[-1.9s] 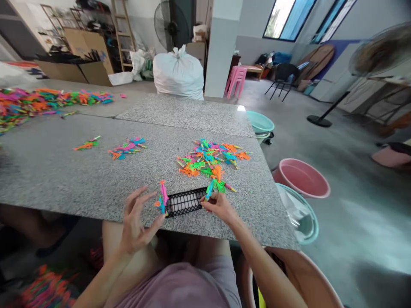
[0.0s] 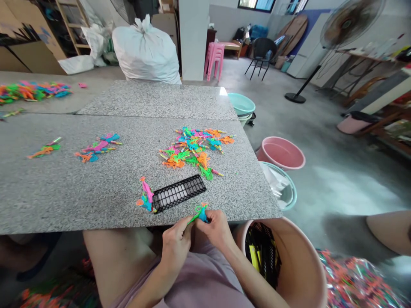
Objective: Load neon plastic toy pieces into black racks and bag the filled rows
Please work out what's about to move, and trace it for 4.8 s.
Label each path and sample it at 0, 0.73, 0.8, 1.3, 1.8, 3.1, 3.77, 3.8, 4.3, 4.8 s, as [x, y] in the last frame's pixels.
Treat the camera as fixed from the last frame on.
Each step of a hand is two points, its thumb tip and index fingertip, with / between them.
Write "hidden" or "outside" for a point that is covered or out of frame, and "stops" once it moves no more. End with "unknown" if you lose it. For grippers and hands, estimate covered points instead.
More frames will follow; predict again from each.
left hand: [190, 222]/[197, 218] [204, 224]/[200, 223] [204, 221]/[199, 224] [199, 220]/[199, 218] [204, 219]/[202, 221] [204, 212]/[206, 220] [207, 207]/[206, 210] [207, 207]/[206, 211] [204, 206]/[207, 214] [206, 207]/[203, 214]
right hand: [197, 221]/[206, 230] [199, 219]/[207, 230] [200, 217]/[207, 231] [204, 224]/[199, 218] unknown

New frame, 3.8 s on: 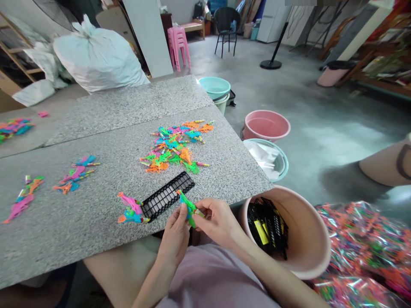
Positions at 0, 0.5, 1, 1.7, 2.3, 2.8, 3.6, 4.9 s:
black plastic rack: [168, 195] [168, 195] [168, 195] [168, 195] [168, 195] [168, 195] [168, 195] [162, 207]
blue and green plastic toy: [188, 208] [188, 208] [190, 208] [185, 208] [164, 204] [161, 198] [135, 215] [134, 222]
green plastic toy: hidden hidden hidden hidden [188, 170] [188, 170] [188, 170] [141, 195]
left hand: [190, 204]/[193, 207] [187, 204]/[195, 210] [189, 204]/[192, 211] [191, 207]/[189, 209] [136, 238]/[129, 224] [135, 216]/[129, 199] [145, 216]/[144, 203] [145, 220]/[143, 215]
right hand: [192, 215]/[191, 221] [196, 218]/[191, 224] [194, 218]/[196, 224] [195, 207]/[196, 214] [176, 214]/[179, 213] [165, 209]/[163, 210] [155, 219]/[152, 214] [150, 204]/[148, 201]

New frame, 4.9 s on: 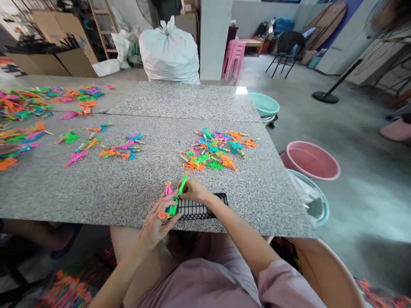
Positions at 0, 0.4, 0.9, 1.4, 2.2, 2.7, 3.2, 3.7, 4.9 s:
black plastic rack: [199, 208] [199, 208] [200, 206] [200, 206] [200, 206] [200, 206] [200, 206] [200, 206] [193, 200]
green plastic toy: [182, 187] [175, 192] [174, 188] [171, 187] [171, 187] [171, 187] [171, 187] [171, 187] hidden
orange plastic toy: [227, 162] [227, 162] [227, 162] [235, 168] [221, 186] [186, 203] [172, 208] stops
green plastic toy: hidden hidden hidden [225, 177] [225, 177] [225, 177] [223, 177] [195, 184] [169, 183]
left hand: [178, 213]/[177, 208] [178, 213]/[177, 204] [175, 216]/[179, 205] [177, 215]/[179, 201] [176, 214]/[179, 203] [176, 215]/[179, 199] stops
right hand: [180, 197]/[179, 194] [176, 199]/[174, 195] [179, 196]/[176, 188] [243, 172]/[233, 168] [205, 200]/[210, 198] [181, 212]/[181, 207] [222, 173]/[216, 171] [189, 189]/[188, 183] [197, 183]/[196, 178]

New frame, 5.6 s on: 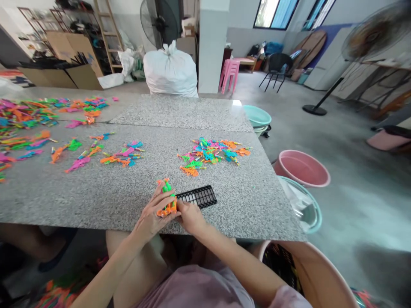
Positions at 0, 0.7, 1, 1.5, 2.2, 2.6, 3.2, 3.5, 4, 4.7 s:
orange plastic toy: [190, 171] [192, 175] [175, 188] [176, 188] [169, 188] [169, 188] [169, 188] [169, 188] [169, 188] hidden
green plastic toy: hidden [196, 170] [196, 170] [196, 170] [196, 170] [187, 198] [175, 205] [171, 207] stops
blue and green plastic toy: hidden hidden hidden hidden hidden hidden hidden hidden [211, 166] [177, 191]
left hand: [178, 211]/[177, 200] [173, 212]/[174, 203] [173, 212]/[173, 203] [174, 211]/[175, 202] [167, 210]/[175, 200] [169, 218]/[178, 208] [171, 215]/[179, 201] [173, 213]/[176, 202] [170, 214]/[173, 206] [169, 212]/[173, 206]
right hand: [179, 213]/[176, 208] [183, 192]/[184, 187] [177, 197]/[174, 195] [177, 196]/[174, 195] [197, 164]/[193, 167] [184, 206]/[185, 197] [177, 215]/[175, 209] [202, 182]/[198, 177] [203, 176]/[202, 173] [175, 197]/[170, 192]

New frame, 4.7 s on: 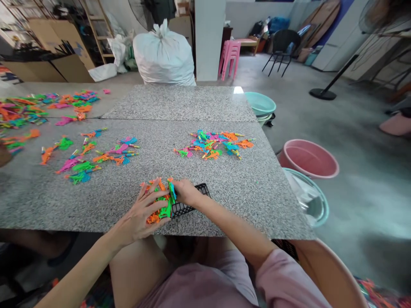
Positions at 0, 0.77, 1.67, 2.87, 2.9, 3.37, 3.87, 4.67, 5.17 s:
blue and green plastic toy: [172, 191] [166, 188] [164, 189] hidden hidden hidden hidden hidden hidden
orange and green plastic toy: [213, 154] [213, 154] [202, 171] [167, 208] [167, 208] hidden hidden hidden hidden
blue and green plastic toy: [230, 147] [230, 147] [230, 147] [230, 147] [231, 148] [219, 166] [175, 187] [165, 189] hidden
blue and green plastic toy: hidden hidden hidden hidden hidden [233, 151] [233, 151] [231, 157] [178, 196]
left hand: [165, 214]/[169, 207] [165, 215]/[172, 209] [164, 220]/[169, 210] [168, 210]/[172, 206] [168, 209]/[172, 206] [165, 211]/[169, 209] [166, 211]/[167, 211] [167, 209]/[175, 197] [167, 209]/[171, 208]
right hand: [173, 195]/[167, 190] [168, 195]/[163, 192] [213, 171]/[209, 169] [234, 158]/[233, 151] [235, 157]/[233, 150] [209, 178]/[214, 177] [174, 192]/[172, 184] [241, 156]/[237, 155] [176, 208]/[177, 205]

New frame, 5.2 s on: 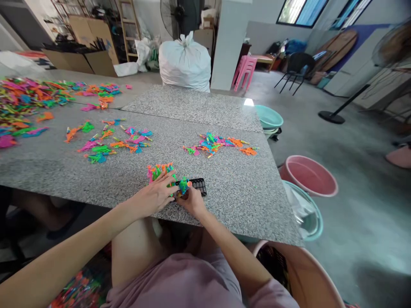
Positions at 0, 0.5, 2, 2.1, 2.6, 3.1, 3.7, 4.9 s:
blue and green plastic toy: [184, 186] [175, 190] [175, 191] [175, 191] [175, 191] [175, 191] [175, 191] hidden
orange plastic toy: [249, 151] [249, 151] [182, 173] [179, 172] [177, 170] stops
orange and green plastic toy: hidden hidden hidden hidden hidden [199, 159] [203, 174] [197, 171]
blue and orange plastic toy: hidden hidden hidden hidden hidden [201, 151] [208, 159] [177, 190]
left hand: [172, 196]/[176, 196] [175, 194]/[178, 188] [176, 194]/[178, 189] [176, 194]/[177, 188] [176, 194]/[182, 186] stops
right hand: [178, 199]/[180, 196] [176, 200]/[176, 192] [178, 181]/[176, 178] [178, 181]/[175, 178] [175, 180]/[172, 178] [200, 159]/[202, 160] [214, 155]/[211, 157] [191, 185]/[189, 182]

